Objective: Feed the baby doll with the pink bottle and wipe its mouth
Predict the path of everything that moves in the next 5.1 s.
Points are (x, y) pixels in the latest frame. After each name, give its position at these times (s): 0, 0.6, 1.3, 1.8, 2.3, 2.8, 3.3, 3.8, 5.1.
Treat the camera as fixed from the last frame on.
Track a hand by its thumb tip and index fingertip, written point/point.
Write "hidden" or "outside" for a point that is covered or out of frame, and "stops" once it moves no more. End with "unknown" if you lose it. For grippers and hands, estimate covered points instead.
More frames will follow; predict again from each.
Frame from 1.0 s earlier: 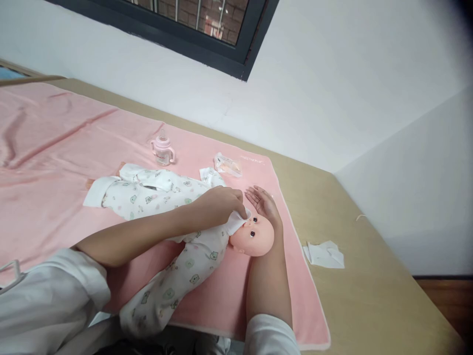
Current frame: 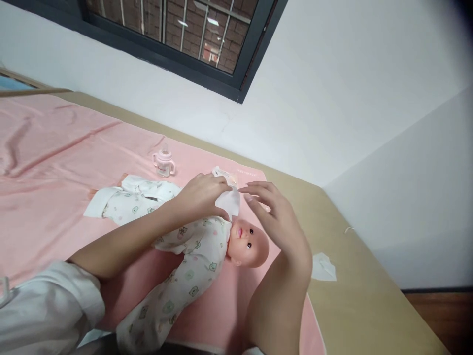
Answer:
pink baby bottle: (164, 163) (164, 163) (164, 163) (165, 162) (165, 162) (167, 157) (201, 168) (221, 190) (219, 198)
clear bottle cap: hidden (259, 205) (259, 205) (259, 205) (265, 207) (267, 209) (273, 191) (254, 188) (240, 195)
folded white tissue: (228, 203) (233, 188) (224, 172) (227, 175) stops
left hand: (229, 217)/(233, 194) (168, 136)/(168, 138) (166, 160)/(164, 151) (165, 166)/(167, 156) (168, 169)/(164, 157) (172, 164)/(168, 149) (203, 180)/(210, 161) (215, 202)/(233, 174) (213, 211)/(236, 177)
right hand: (248, 195)/(241, 192) (252, 181)/(241, 177) (233, 179)/(233, 170) (253, 182)/(250, 178) (258, 209)/(272, 201) (259, 208)/(273, 203) (267, 192)/(276, 183) (238, 201)/(258, 177) (223, 211)/(235, 183)

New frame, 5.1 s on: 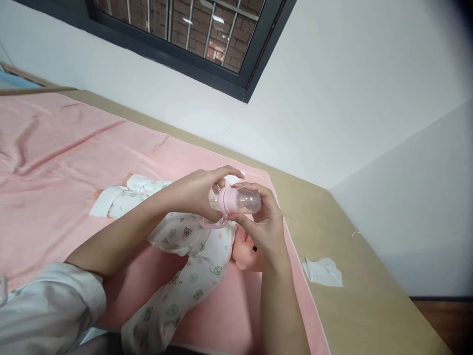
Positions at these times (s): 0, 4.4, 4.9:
pink baby bottle: (225, 201) (273, 206) (273, 206)
clear bottle cap: (250, 201) (285, 199) (285, 199)
left hand: (219, 214)/(243, 180) outside/(357, 323) unknown
right hand: (230, 216)/(243, 187) (278, 226)/(272, 220) (277, 225)/(271, 220)

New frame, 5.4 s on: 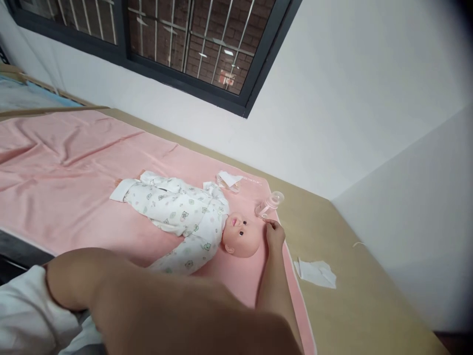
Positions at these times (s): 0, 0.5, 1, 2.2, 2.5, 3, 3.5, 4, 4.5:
pink baby bottle: (268, 206) (268, 206) (268, 206) (269, 195) (243, 179) (221, 183) (220, 187) (221, 185) (203, 162)
clear bottle cap: (277, 198) (277, 198) (277, 198) (285, 192) (266, 176) (237, 175) (238, 176) (241, 176) (285, 199)
left hand: outside/(284, 344) (200, 222)/(214, 229) (195, 217)/(208, 220) (213, 221)/(218, 222) (220, 189)/(232, 174) (218, 193)/(228, 178) (212, 194)/(226, 180) (215, 193)/(226, 180) (201, 171)/(204, 156)
right hand: (268, 224)/(265, 220) (268, 224)/(265, 221) (268, 223)/(265, 221) (275, 191)/(287, 186) (256, 179)/(270, 166) (227, 181)/(238, 165) (232, 177)/(238, 166) (238, 178)/(247, 166) (276, 197)/(290, 192)

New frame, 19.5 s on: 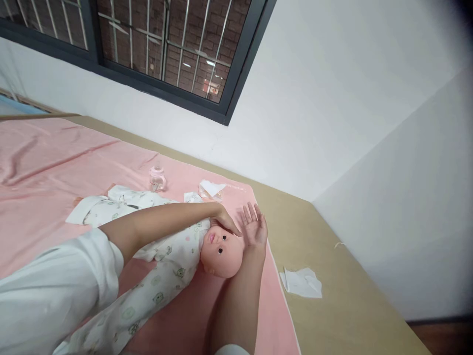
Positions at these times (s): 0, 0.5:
left hand: (244, 240)/(232, 247) (220, 198)/(219, 194)

